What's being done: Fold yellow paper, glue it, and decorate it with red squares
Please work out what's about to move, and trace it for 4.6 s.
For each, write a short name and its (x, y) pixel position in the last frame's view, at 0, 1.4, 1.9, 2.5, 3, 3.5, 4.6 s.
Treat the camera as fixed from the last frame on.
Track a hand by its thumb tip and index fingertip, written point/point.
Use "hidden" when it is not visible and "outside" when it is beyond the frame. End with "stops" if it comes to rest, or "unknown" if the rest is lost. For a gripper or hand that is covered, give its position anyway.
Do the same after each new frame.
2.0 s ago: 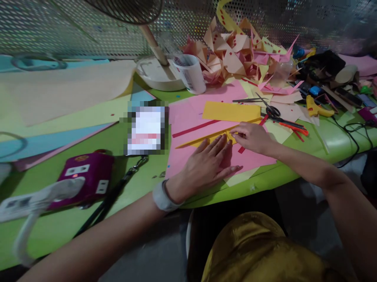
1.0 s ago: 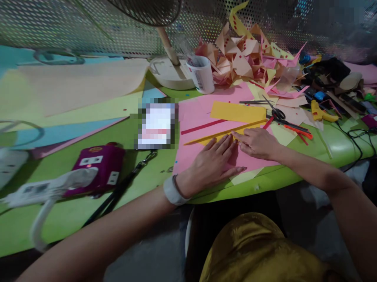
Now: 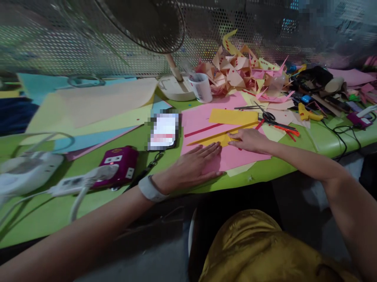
folded yellow paper figure: (223, 139) (227, 143) (232, 142) stops
left hand: (221, 174)/(222, 148) (225, 144)/(227, 138) (232, 154)/(237, 150) (232, 156)/(235, 148) (234, 158)/(238, 144) (233, 158)/(235, 145) (236, 158)/(236, 142)
right hand: (229, 143)/(227, 136) (242, 139)/(240, 142) (243, 143)/(243, 143) (243, 144)/(241, 143) (241, 143)/(239, 142) (239, 142)/(236, 140) (236, 135)/(241, 137)

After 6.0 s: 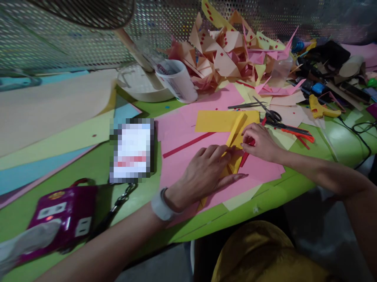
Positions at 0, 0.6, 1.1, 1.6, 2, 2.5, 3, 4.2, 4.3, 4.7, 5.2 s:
folded yellow paper figure: (232, 151) (232, 151) (233, 150) (232, 151) (232, 151) (233, 151) (228, 156) (228, 147) (222, 148) (218, 145) (225, 151)
red paper strip: (253, 142) (253, 142) (253, 142) (253, 142) (253, 142) (259, 144) (260, 142) (260, 139) (263, 137) (269, 131) (268, 130)
left hand: (244, 178)/(235, 153) (244, 177)/(237, 152) (245, 176)/(238, 152) (242, 175)/(236, 155) (241, 170)/(237, 151) (242, 173)/(237, 153) (236, 157)/(233, 148) (224, 146)/(223, 130) (218, 146)/(216, 125) (208, 138)/(195, 115) (212, 145)/(209, 129)
right hand: (243, 144)/(246, 144) (244, 143)/(245, 143) (242, 144)/(243, 140) (243, 141)/(246, 134) (240, 149)/(244, 149) (243, 149)/(250, 148) (240, 151)/(250, 145) (244, 145)/(251, 146) (251, 144)/(257, 144) (236, 136)/(247, 144) (231, 149)/(235, 148)

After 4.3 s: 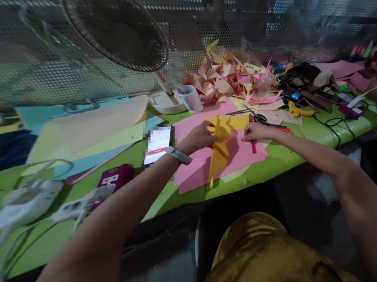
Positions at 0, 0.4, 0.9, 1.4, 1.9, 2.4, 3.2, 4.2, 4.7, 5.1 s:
red paper strip: (253, 135) (255, 128) stops
left hand: (216, 141)/(215, 127) (208, 136)/(199, 120) (212, 141)/(210, 130) (217, 157)/(220, 156) (216, 157)/(220, 156) (216, 159)/(220, 154) (223, 161)/(224, 152) (223, 160)/(224, 151) (217, 148)/(216, 151) (229, 149)/(212, 154)
right hand: (243, 140)/(247, 140) (229, 132)/(239, 139) (226, 144)/(229, 143) (227, 149)/(231, 146) (230, 147)/(229, 150) (231, 150)/(228, 152) (231, 147)/(232, 148) (229, 160)/(231, 151) stops

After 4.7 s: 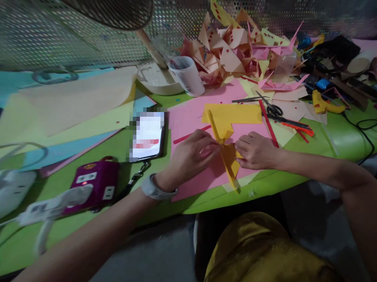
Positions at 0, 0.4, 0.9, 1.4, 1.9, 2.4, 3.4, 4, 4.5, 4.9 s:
folded yellow paper figure: (226, 146) (226, 147) (225, 146) (226, 147) (225, 146) (225, 138) (210, 128) (210, 127) (209, 126) (203, 121)
left hand: (221, 146)/(220, 148) (236, 147)/(215, 152) (228, 150)/(214, 151) (226, 146)/(217, 152) (222, 128)/(217, 147) (219, 129)/(217, 145) (214, 124)/(220, 128) (212, 122)/(213, 129) (213, 121)/(214, 128) (208, 119)/(213, 122)
right hand: (235, 159)/(234, 148) (234, 159)/(235, 148) (234, 156)/(234, 146) (235, 155)/(235, 147) (233, 149)/(233, 145) (236, 139)/(237, 139) (216, 139)/(231, 142) (230, 154)/(207, 153) (227, 157)/(217, 159) (226, 154)/(215, 157)

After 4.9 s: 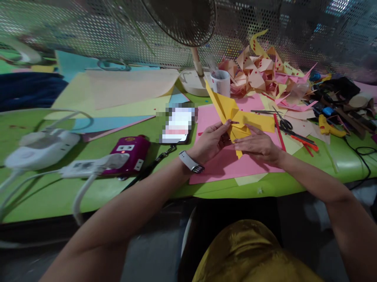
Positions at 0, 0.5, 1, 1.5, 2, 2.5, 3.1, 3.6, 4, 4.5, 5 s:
left hand: (234, 121)/(236, 124) (234, 120)/(239, 123) (233, 120)/(238, 122) (232, 119)/(238, 120) (232, 121)/(239, 122) (233, 121)/(239, 122) (233, 122)/(239, 123) (241, 133)/(240, 123) (242, 136)/(240, 123) (244, 135)/(242, 126) (237, 125)/(231, 107)
right hand: (242, 152)/(232, 153) (238, 146)/(235, 143) (238, 142)/(236, 139) (238, 139)/(236, 137) (238, 138)/(238, 138) (238, 139)/(239, 140) (240, 140)/(239, 141) (240, 140)/(240, 141) (240, 139)/(241, 140) (240, 139)/(240, 140) (243, 130)/(248, 128)

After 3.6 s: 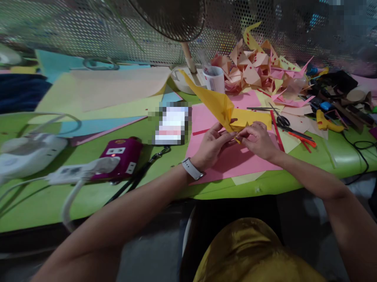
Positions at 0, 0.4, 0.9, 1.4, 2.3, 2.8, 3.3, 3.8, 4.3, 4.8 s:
folded yellow paper figure: (226, 116) (226, 116) (226, 116) (219, 115) (222, 115) (221, 116) (223, 118) (223, 113) (245, 143) (235, 145)
left hand: (237, 131)/(235, 121) (238, 134)/(236, 121) (239, 133)/(237, 124) (232, 123)/(226, 104) (234, 125)/(230, 108) (233, 124)/(231, 110) (245, 139)/(244, 139) (242, 138)/(240, 144) (220, 172)/(222, 170) (209, 130)/(208, 128)
right hand: (237, 139)/(237, 139) (237, 137)/(238, 139) (236, 137)/(237, 138) (239, 128)/(245, 126) (234, 138)/(234, 138) (240, 129)/(243, 137) (239, 131)/(247, 138) (255, 116)/(251, 130) (274, 98)/(256, 123) (246, 155)/(246, 156)

